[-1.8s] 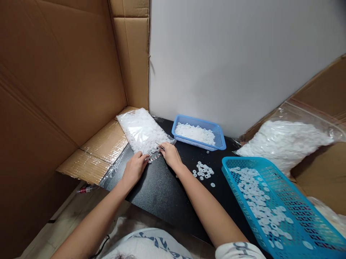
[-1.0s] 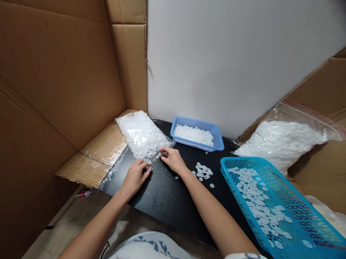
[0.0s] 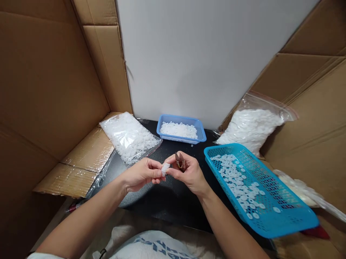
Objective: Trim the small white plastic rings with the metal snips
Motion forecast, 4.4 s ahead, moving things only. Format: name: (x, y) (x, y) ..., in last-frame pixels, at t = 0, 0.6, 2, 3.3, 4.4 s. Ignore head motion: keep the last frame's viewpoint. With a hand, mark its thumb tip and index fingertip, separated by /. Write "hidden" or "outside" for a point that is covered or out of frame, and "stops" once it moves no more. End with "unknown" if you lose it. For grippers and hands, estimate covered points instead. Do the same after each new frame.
metal snips: (180, 161) (189, 167) (191, 178) (190, 177) (193, 180)
stack of small white plastic rings: (165, 169) (174, 168) (175, 176) (177, 176) (178, 179)
left hand: (169, 175)/(165, 178) (176, 164)/(185, 176) (181, 162)/(182, 176) (184, 167)/(183, 182) (185, 172)/(187, 184)
right hand: (164, 169)/(166, 165) (165, 177)/(172, 164) (171, 184)/(175, 170) (169, 184)/(174, 170) (169, 191)/(173, 169)

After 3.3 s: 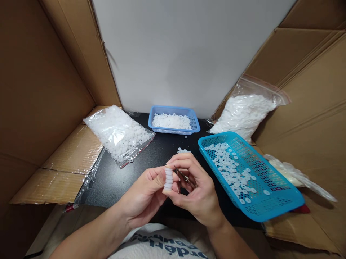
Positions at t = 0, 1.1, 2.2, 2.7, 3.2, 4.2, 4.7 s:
metal snips: (184, 178) (186, 181) (195, 183) (195, 183) (193, 183) stops
stack of small white plastic rings: (169, 178) (169, 182) (178, 184) (179, 183) (178, 183) (175, 173) (179, 172)
left hand: (176, 170)/(176, 185) (177, 175)/(180, 187) (183, 185)/(187, 185) (186, 182)/(186, 181) (182, 176)/(182, 175) (178, 168)/(172, 163) (181, 167)/(175, 165)
right hand: (161, 187)/(166, 171) (161, 196)/(164, 171) (168, 195)/(174, 174) (170, 192)/(177, 172) (170, 191)/(177, 172) (173, 176)/(178, 169) (175, 175)/(181, 171)

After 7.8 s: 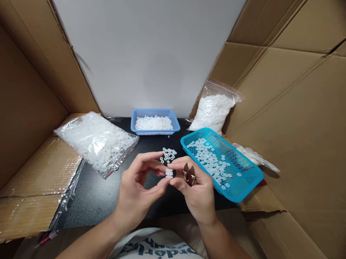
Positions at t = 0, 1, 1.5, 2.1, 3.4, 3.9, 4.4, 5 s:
metal snips: (189, 175) (188, 175) (182, 177) (184, 177) (183, 176) (186, 172) (194, 167) (185, 179)
left hand: (169, 176)/(164, 154) (170, 176)/(171, 170) (172, 179)/(175, 172) (175, 179)/(180, 172) (173, 179)/(179, 170) (173, 177)/(174, 169) (173, 174)/(170, 167) (172, 174)/(175, 169)
right hand: (171, 177)/(168, 168) (185, 181)/(170, 165) (182, 177)/(174, 163) (185, 178)/(176, 164) (182, 177)/(174, 163) (185, 172)/(179, 163) (194, 170)/(182, 156) (172, 172)/(176, 180)

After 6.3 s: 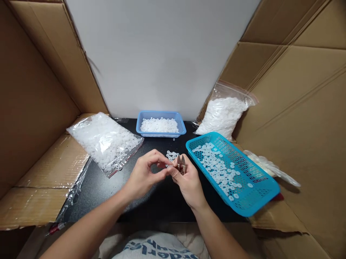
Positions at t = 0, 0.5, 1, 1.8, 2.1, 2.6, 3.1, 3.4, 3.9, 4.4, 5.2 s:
metal snips: (182, 165) (182, 171) (162, 183) (148, 175) (163, 160) (169, 159) (160, 158) (154, 158) (145, 157) (201, 189) (178, 170)
left hand: (171, 166)/(172, 166) (153, 126)/(153, 121) (138, 169)/(131, 155) (135, 142)/(132, 135) (140, 149)/(138, 141) (147, 165)/(148, 157) unknown
right hand: (167, 165)/(175, 169) (175, 167)/(174, 177) (160, 181)/(156, 180) (147, 177)/(148, 168) (160, 167)/(163, 159) (167, 164)/(170, 156) (167, 160)/(170, 152) (160, 164)/(163, 156) (139, 159)/(141, 151) (196, 191)/(197, 181) (172, 176)/(172, 167)

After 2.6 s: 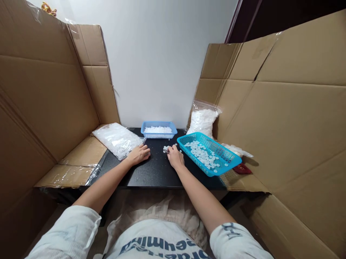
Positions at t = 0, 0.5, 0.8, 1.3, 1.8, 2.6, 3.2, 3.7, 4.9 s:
metal snips: (167, 151) (159, 151) (155, 150) (148, 150) (191, 171) (174, 158) (155, 150) (153, 148) (160, 145)
right hand: (165, 155)/(167, 149) (165, 151)/(167, 146) (160, 154)/(162, 149) (144, 151)/(146, 146) (187, 172)/(189, 165) (169, 162)/(169, 157) (148, 153)/(148, 149) (148, 148)/(150, 149) (150, 148)/(151, 145)

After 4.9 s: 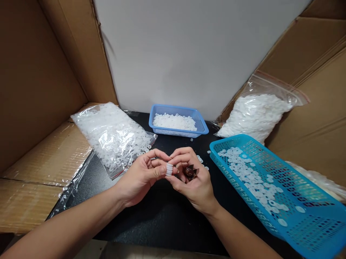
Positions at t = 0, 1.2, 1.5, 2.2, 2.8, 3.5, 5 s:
metal snips: (190, 172) (201, 164) (193, 156) (177, 162) (175, 166) stops
stack of small white plastic rings: (169, 170) (170, 166) (167, 161) (167, 161) (166, 164) stops
left hand: (174, 166)/(169, 160) (174, 168)/(169, 163) (171, 165)/(168, 156) (171, 167)/(165, 152) (172, 170)/(162, 165) (171, 170)/(162, 167) (171, 173)/(161, 152)
right hand: (164, 173)/(169, 167) (183, 161)/(171, 157) (192, 160)/(176, 145) (183, 167)/(177, 147) (182, 169)/(175, 151) (183, 168)/(176, 150) (182, 169)/(170, 158)

